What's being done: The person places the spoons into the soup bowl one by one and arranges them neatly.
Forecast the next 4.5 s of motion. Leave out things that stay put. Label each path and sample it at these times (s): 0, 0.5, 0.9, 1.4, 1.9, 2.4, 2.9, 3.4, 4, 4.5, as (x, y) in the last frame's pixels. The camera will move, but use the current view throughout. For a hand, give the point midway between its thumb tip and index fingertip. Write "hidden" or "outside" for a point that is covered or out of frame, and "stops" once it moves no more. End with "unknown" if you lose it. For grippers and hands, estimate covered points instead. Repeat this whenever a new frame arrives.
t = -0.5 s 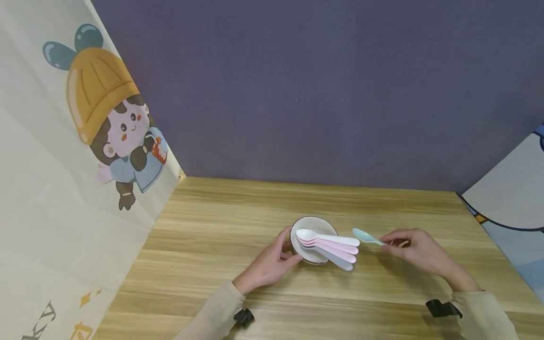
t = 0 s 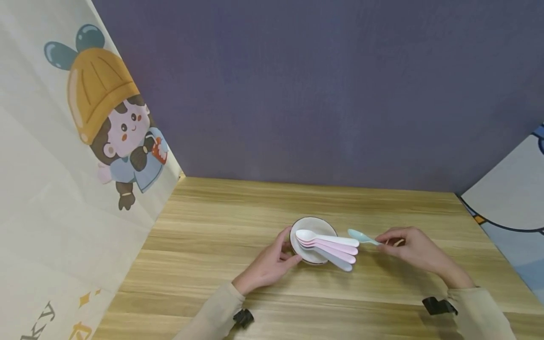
light blue plastic spoon: (371, 241) (367, 236) (363, 234) (357, 232) (354, 229) (348, 228) (340, 227) (332, 228) (325, 228) (322, 232)
right hand: (380, 246) (376, 241) (372, 239) (365, 236) (362, 235) (356, 234) (347, 232) (339, 232) (332, 232) (328, 234)

